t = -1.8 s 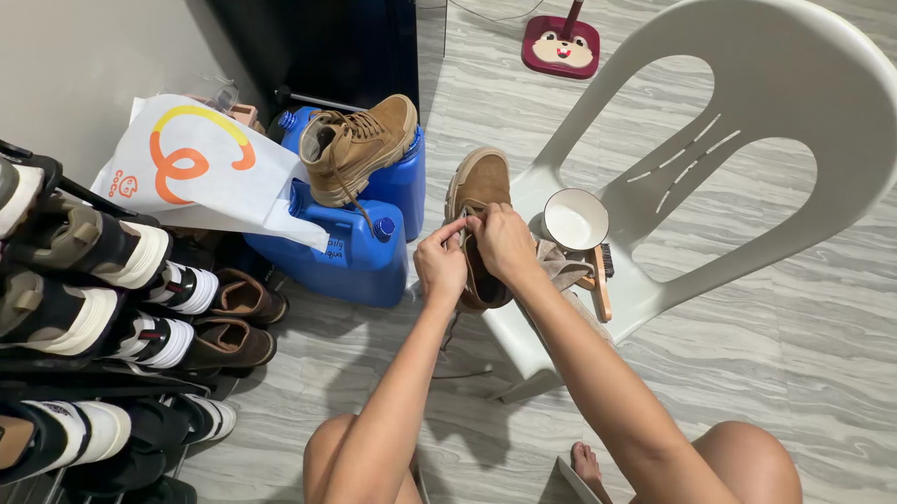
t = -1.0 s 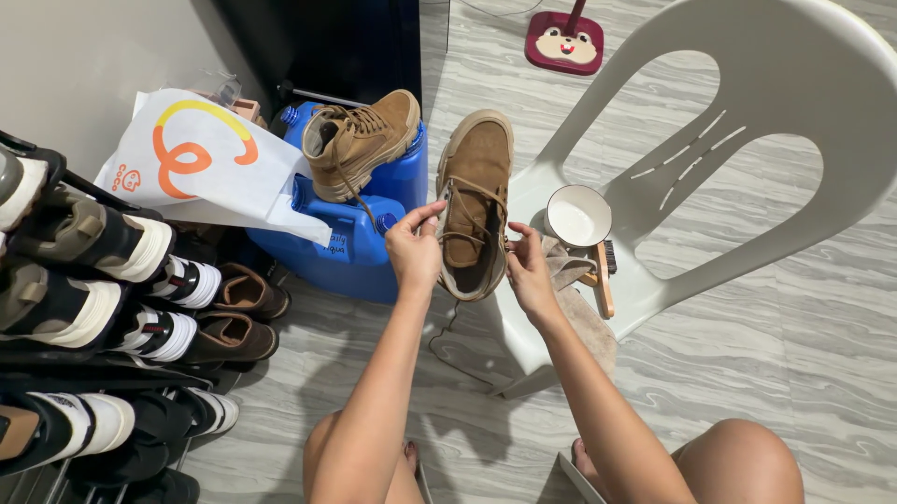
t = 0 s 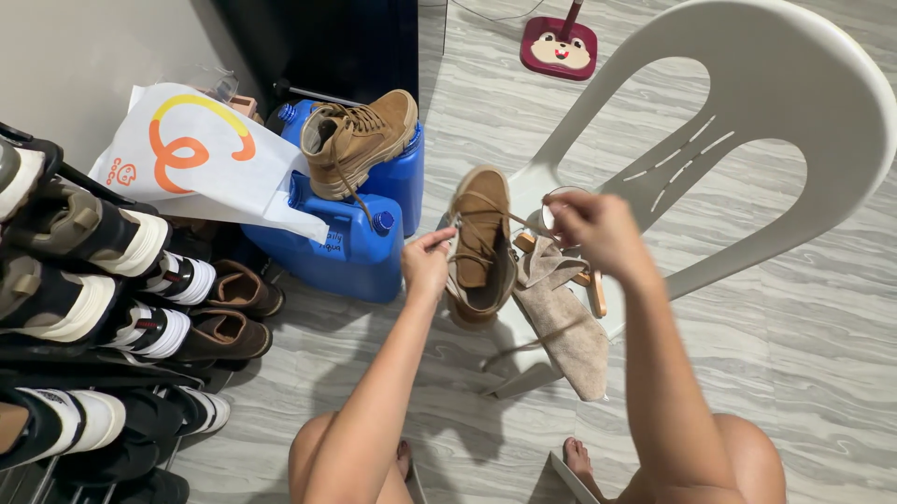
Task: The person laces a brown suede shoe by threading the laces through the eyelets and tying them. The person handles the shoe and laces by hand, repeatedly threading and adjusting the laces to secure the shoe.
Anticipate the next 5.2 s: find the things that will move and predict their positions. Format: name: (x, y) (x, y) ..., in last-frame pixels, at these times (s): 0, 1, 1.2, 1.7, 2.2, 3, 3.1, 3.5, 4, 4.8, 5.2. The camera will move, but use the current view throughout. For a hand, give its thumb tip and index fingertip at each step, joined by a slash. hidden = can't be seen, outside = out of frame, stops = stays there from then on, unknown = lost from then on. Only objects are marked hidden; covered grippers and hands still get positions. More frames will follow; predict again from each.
brown suede shoe: (479, 245) (486, 260) (489, 260) (488, 271) (495, 278) (497, 273) (502, 275) (551, 323) (551, 323) (551, 323) (507, 265)
brown shoelace: (507, 217) (477, 266) (486, 262) (493, 243) (533, 227) (496, 236) (500, 237) (576, 224) (693, 254) (509, 255) (489, 231)
left hand: (446, 241)/(451, 229) (461, 251)/(459, 244) (460, 255)/(463, 244) (485, 272)/(472, 261) (476, 225)/(474, 239) (464, 231)/(462, 252) (463, 225)/(463, 249) (524, 187)/(528, 210) (724, 221)/(713, 232) (499, 266)/(484, 256) (476, 259)/(471, 254)
right hand: (556, 210)/(550, 207) (436, 396)/(445, 390) (438, 401)/(441, 390) (517, 282)/(514, 273) (592, 221)/(580, 209) (516, 259)/(533, 244) (534, 248)/(543, 236) (700, 195)/(687, 181) (706, 236)/(697, 198) (570, 287)/(559, 269) (495, 224)/(494, 211)

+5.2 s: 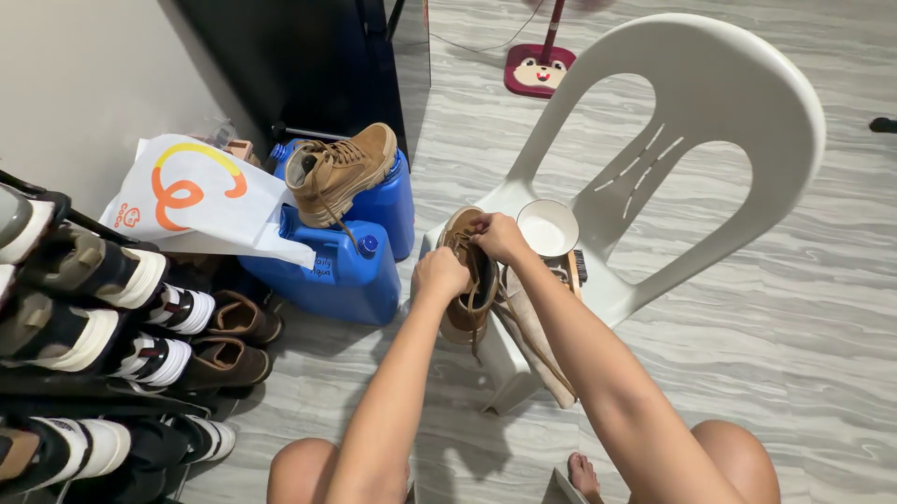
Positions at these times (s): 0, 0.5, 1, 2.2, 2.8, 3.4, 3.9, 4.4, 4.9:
brown shoelace: (467, 245) (466, 239) (473, 233) (541, 267) (499, 257) (493, 255) (495, 256) (501, 259) (365, 245)
left hand: (453, 272)/(450, 267) (451, 273)/(451, 266) (442, 273)/(434, 250) (476, 251)/(477, 233) (472, 266)/(480, 252) (469, 259)/(481, 252) (479, 261)/(478, 256) (470, 254)/(473, 252) (159, 230)/(150, 227)
right hand: (473, 238)/(472, 225) (477, 202)/(479, 204) (495, 217)/(497, 220) (660, 251)/(654, 250) (500, 257)/(500, 255) (494, 261)/(495, 256) (493, 259)/(490, 258) (481, 263)/(490, 262) (500, 264)/(498, 267)

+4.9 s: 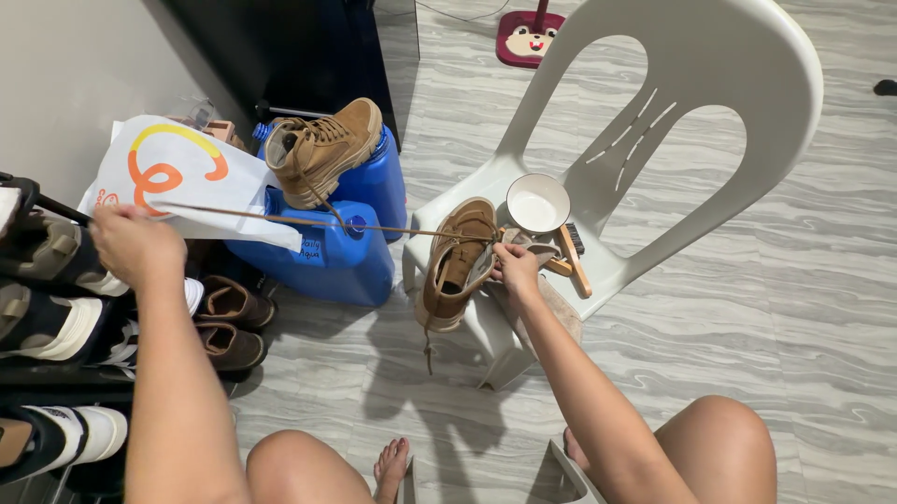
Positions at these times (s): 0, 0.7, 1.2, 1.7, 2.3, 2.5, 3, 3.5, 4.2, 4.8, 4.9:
brown suede shoe: (458, 262) (461, 260) (453, 253) (447, 255) (447, 256) (447, 257) (448, 257) (449, 259) (441, 258) (439, 254) (442, 251)
brown shoelace: (357, 227) (471, 243) (459, 244) (455, 241) (460, 243) (460, 244) (468, 238) (465, 242) (453, 250) (438, 251) (443, 244)
left hand: (141, 215)/(131, 212) (474, 244)/(470, 246) (468, 266)/(461, 265) (455, 265)/(450, 267) (447, 228)/(452, 234) (462, 229)/(460, 231) (465, 234)/(465, 232) (459, 235)/(460, 234) (443, 259)/(444, 254) (441, 280)/(418, 254) (439, 280)/(425, 255)
right hand: (497, 244)/(495, 247) (488, 248)/(488, 243) (477, 229)/(478, 232) (479, 222)/(475, 227) (480, 227)/(490, 222) (482, 227)/(492, 225) (485, 228)/(494, 227) (474, 243)/(487, 233) (466, 244)/(474, 239) (470, 239)/(469, 235) (475, 235)/(475, 231)

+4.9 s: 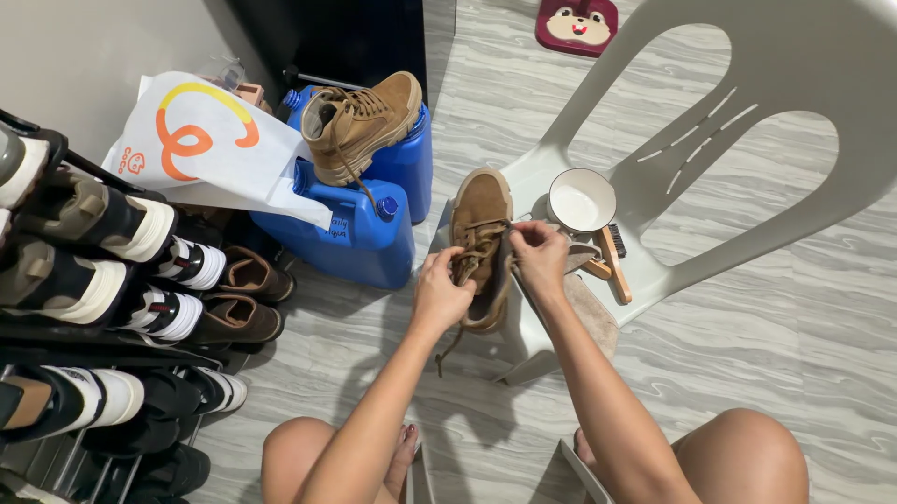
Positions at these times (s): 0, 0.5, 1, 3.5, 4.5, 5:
brown suede shoe: (481, 249) (493, 261) (510, 268) (608, 359) (520, 270) (516, 268)
brown shoelace: (478, 241) (483, 253) (508, 250) (681, 174) (523, 265) (515, 257)
left hand: (472, 279)/(459, 251) (463, 265)/(450, 261) (506, 270)/(483, 243) outside (506, 235)/(501, 230) (493, 228)/(495, 229)
right hand: (512, 234)/(511, 229) (519, 248)/(513, 244) (528, 264)/(526, 254) outside (549, 238)/(542, 227) (535, 264)/(527, 256)

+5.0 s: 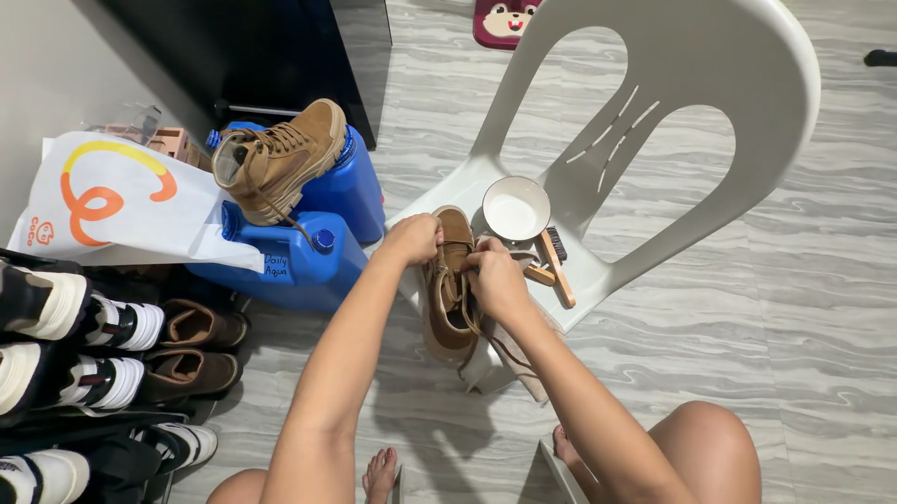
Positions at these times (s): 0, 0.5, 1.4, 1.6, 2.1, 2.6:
left hand: (431, 242)/(434, 242) (452, 233)/(440, 228) (464, 236)/(464, 230) (459, 233)/(457, 227) (448, 263)/(454, 247) (450, 242)/(444, 244)
right hand: (472, 275)/(463, 268) (469, 281)/(468, 273) (457, 317)/(454, 310) (460, 313)/(455, 300) (462, 308)/(455, 300) (463, 304)/(455, 293)

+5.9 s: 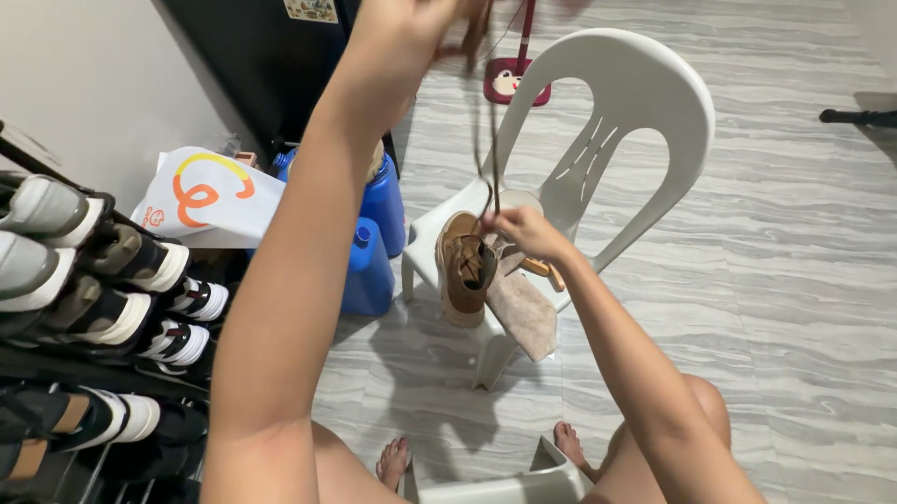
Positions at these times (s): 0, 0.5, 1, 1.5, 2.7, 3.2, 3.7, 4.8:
brown shoelace: (484, 154) (461, 254) (459, 256) (458, 260) (449, 255) (451, 264) stops
left hand: outside/(469, 30) (442, 232)/(441, 228) (464, 236)/(459, 238) (465, 236)/(462, 240) (434, 265)/(442, 251) (447, 265)/(448, 261) (448, 275)/(452, 268) (443, 259)/(447, 252)
right hand: (487, 214)/(476, 223) (482, 241)/(487, 257) (480, 273)/(490, 264) (465, 278)/(471, 275) (455, 291)/(461, 289) (453, 292)/(458, 290) (454, 297)/(454, 295) (474, 263)/(478, 258)

